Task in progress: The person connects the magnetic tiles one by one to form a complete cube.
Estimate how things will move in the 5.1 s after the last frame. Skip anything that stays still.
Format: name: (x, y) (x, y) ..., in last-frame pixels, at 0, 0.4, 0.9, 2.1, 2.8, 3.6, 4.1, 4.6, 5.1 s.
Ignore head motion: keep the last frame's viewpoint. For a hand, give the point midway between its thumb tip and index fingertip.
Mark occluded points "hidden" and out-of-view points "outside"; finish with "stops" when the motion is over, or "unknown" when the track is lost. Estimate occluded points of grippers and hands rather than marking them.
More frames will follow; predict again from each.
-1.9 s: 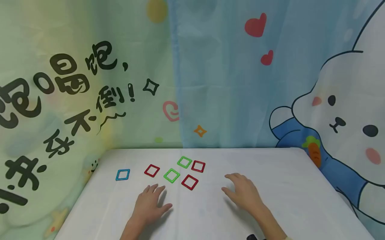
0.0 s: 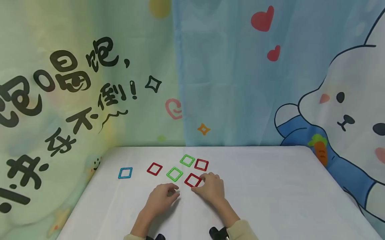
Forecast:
red square magnetic tile: (193, 181) (194, 179) (200, 188) (208, 200) (208, 203) stops
left hand: (193, 188) (193, 187) (196, 188) (216, 194) (214, 198) stops
right hand: (209, 180) (210, 178) (215, 184) (223, 194) (223, 197) (223, 182) (219, 163) stops

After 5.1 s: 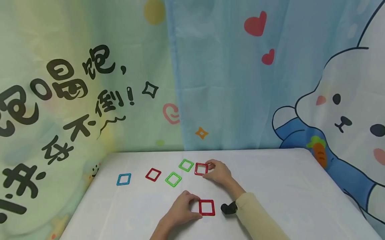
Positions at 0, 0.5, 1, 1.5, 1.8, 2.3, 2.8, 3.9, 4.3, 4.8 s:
red square magnetic tile with green back: (202, 169) (204, 170) (204, 174) (204, 182) (206, 187) (206, 194) (206, 195) (207, 196) (206, 198) (205, 200)
right hand: (216, 166) (219, 164) (220, 167) (220, 175) (223, 180) (223, 187) (222, 189) stops

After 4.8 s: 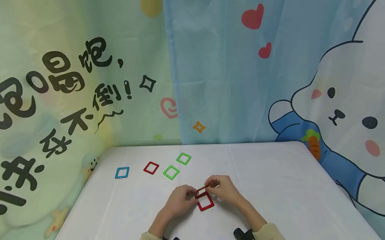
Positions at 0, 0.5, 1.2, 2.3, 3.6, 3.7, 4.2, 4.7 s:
green square magnetic tile: (183, 159) (183, 159) (183, 159) (183, 159) (184, 158) (184, 158) (184, 157) (191, 155)
right hand: (217, 183) (219, 187) (219, 197) (217, 193) (200, 156) (199, 156) (200, 155) (207, 150)

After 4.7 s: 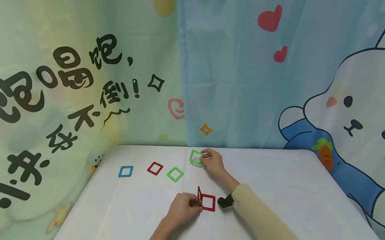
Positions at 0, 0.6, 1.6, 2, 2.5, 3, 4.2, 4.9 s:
green square magnetic tile: (197, 158) (206, 167) (212, 189) (211, 191) (209, 192) (209, 193) (206, 189) (204, 187)
left hand: (213, 202) (214, 201) (215, 201) (215, 202) (215, 201) (215, 202) (212, 188) (213, 189)
right hand: (212, 153) (221, 163) (228, 183) (227, 185) (225, 186) (225, 186) (222, 181) (220, 178)

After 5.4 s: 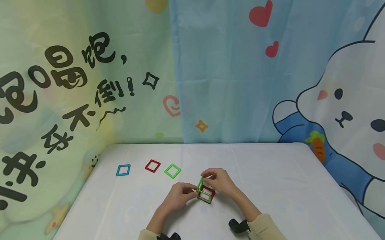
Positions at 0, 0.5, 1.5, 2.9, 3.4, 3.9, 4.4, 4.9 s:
red square magnetic tile: (207, 194) (205, 194) (201, 200) (198, 203) stops
red square magnetic tile with green back: (205, 197) (205, 198) (200, 204) (197, 207) stops
green square magnetic tile: (200, 184) (198, 188) (193, 191) (190, 194) stops
green square magnetic tile: (173, 171) (173, 171) (173, 171) (173, 170) (175, 167) (185, 165) (197, 170) (202, 180)
left hand: (211, 187) (211, 191) (208, 195) (204, 200) stops
right hand: (214, 174) (213, 174) (209, 170) (188, 164) (191, 160) (200, 157) (212, 164) (217, 174)

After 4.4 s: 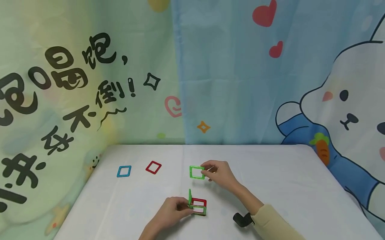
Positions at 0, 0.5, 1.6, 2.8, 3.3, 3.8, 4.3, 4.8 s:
green square magnetic tile: (197, 173) (202, 183) (200, 195) stops
right hand: (212, 166) (218, 177) (216, 188) stops

